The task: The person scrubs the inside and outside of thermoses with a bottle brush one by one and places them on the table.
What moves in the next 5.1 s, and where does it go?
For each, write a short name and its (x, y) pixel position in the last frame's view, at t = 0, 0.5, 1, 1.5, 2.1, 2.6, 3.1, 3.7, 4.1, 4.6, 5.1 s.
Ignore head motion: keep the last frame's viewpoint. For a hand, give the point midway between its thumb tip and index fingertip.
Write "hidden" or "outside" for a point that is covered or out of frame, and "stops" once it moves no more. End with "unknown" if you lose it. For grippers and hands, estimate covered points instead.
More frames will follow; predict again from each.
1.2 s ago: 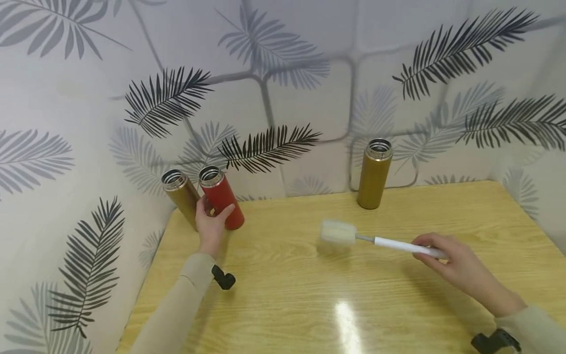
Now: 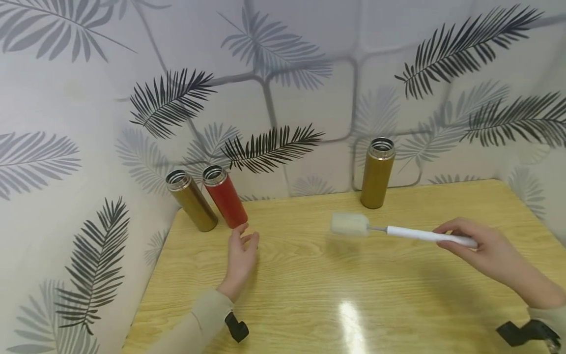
gold thermos: (377, 174) (377, 174) (377, 174) (377, 174) (376, 175) (377, 175) (365, 180) (341, 209) (335, 226) (338, 231) (339, 231)
white sponge bottle brush: (400, 232) (433, 233) (458, 230) (464, 236) (466, 239) (468, 243) (466, 242) (455, 240) (446, 241) (440, 225) (445, 195)
left hand: (257, 224) (284, 223) (318, 203) (346, 183) (368, 169) (374, 165) (364, 170) (342, 198) (337, 213) (339, 219) (340, 220)
right hand: (426, 234) (463, 226) (489, 214) (489, 213) (495, 212) (497, 215) (493, 215) (481, 210) (469, 208) (463, 191) (480, 161)

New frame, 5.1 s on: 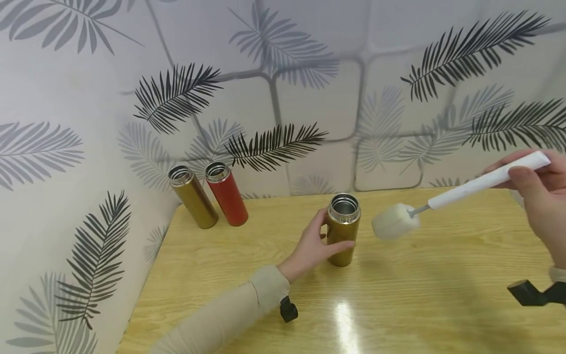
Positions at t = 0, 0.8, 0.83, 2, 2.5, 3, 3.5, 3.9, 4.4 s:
gold thermos: (342, 231) (343, 231) (343, 231) (343, 234) (334, 219) (325, 214) (310, 207) stops
white sponge bottle brush: (449, 197) (419, 168) (419, 168) (386, 176) (395, 182) (393, 186) (389, 187) (386, 193) (385, 194)
left hand: (342, 220) (341, 218) (341, 219) (344, 219) (341, 215) (331, 210) (316, 204) stops
right hand: (485, 163) (465, 143) (463, 144) (414, 145) (426, 163) (426, 176) (422, 187) (418, 193) (418, 191)

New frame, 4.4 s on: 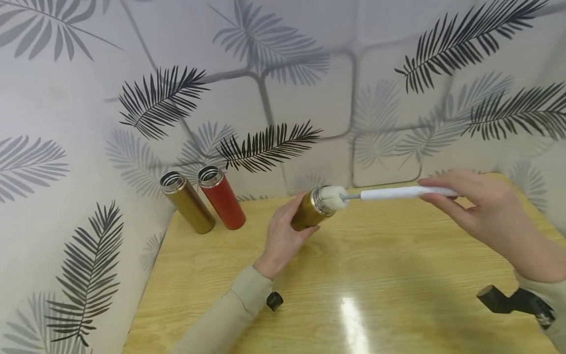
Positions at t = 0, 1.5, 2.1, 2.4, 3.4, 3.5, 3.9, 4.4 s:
gold thermos: (306, 212) (314, 218) (323, 220) (327, 222) (329, 220) (329, 221) (322, 221) (317, 222)
white sponge bottle brush: (381, 194) (370, 198) (357, 209) (356, 214) (357, 213) (358, 212) (357, 212) (368, 207)
left hand: (312, 208) (317, 214) (331, 216) (333, 219) (333, 217) (334, 218) (327, 218) (321, 219)
right hand: (415, 189) (397, 191) (375, 206) (364, 213) (362, 205) (364, 204) (377, 196) (395, 189)

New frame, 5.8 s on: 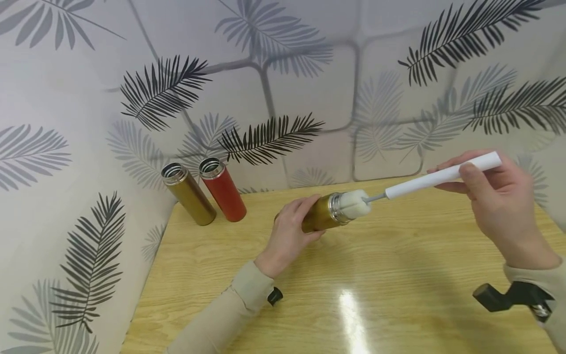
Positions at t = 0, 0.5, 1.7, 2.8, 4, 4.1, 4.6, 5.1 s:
white sponge bottle brush: (409, 186) (450, 176) (424, 183) (416, 193) (425, 182) (425, 185) (430, 188) (412, 178)
left hand: (321, 212) (312, 208) (322, 211) (316, 207) (320, 207) (318, 204) stops
right hand: (441, 167) (482, 157) (451, 172) (448, 173) (450, 170) (452, 171) (461, 170) (445, 179)

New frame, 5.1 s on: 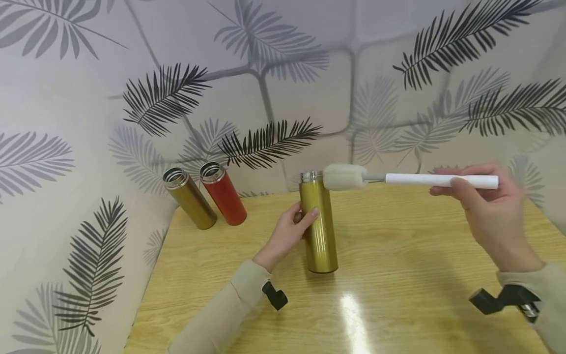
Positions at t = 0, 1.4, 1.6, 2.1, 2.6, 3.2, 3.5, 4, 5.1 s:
gold thermos: (318, 222) (318, 217) (315, 213) (302, 202) (306, 202) (314, 218) (316, 220) (312, 211) (310, 204)
white sponge bottle brush: (409, 179) (378, 198) (375, 209) (371, 234) (376, 232) (379, 208) (379, 197) (376, 214) (377, 217)
left hand: (315, 203) (310, 198) (306, 195) (294, 187) (294, 187) (308, 197) (312, 202) (305, 195) (299, 189)
right hand: (440, 180) (393, 209) (387, 216) (383, 233) (390, 231) (391, 214) (390, 205) (386, 218) (387, 221)

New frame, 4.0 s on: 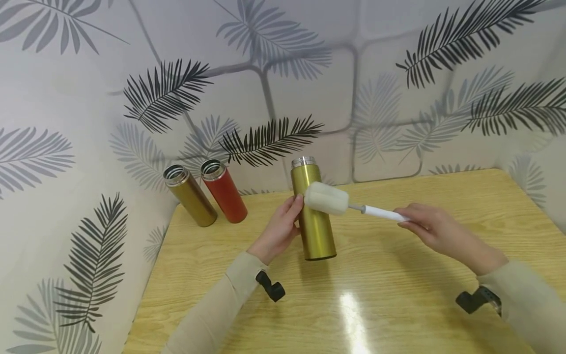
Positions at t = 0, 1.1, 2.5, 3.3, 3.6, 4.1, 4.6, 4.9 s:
gold thermos: (313, 209) (311, 202) (311, 205) (306, 199) (310, 206) (313, 215) (313, 207) (308, 202)
white sponge bottle brush: (377, 212) (378, 216) (377, 220) (376, 232) (378, 215) (381, 200) (376, 209) (377, 221)
right hand: (387, 217) (388, 220) (386, 224) (389, 231) (389, 220) (394, 206) (386, 215) (385, 225)

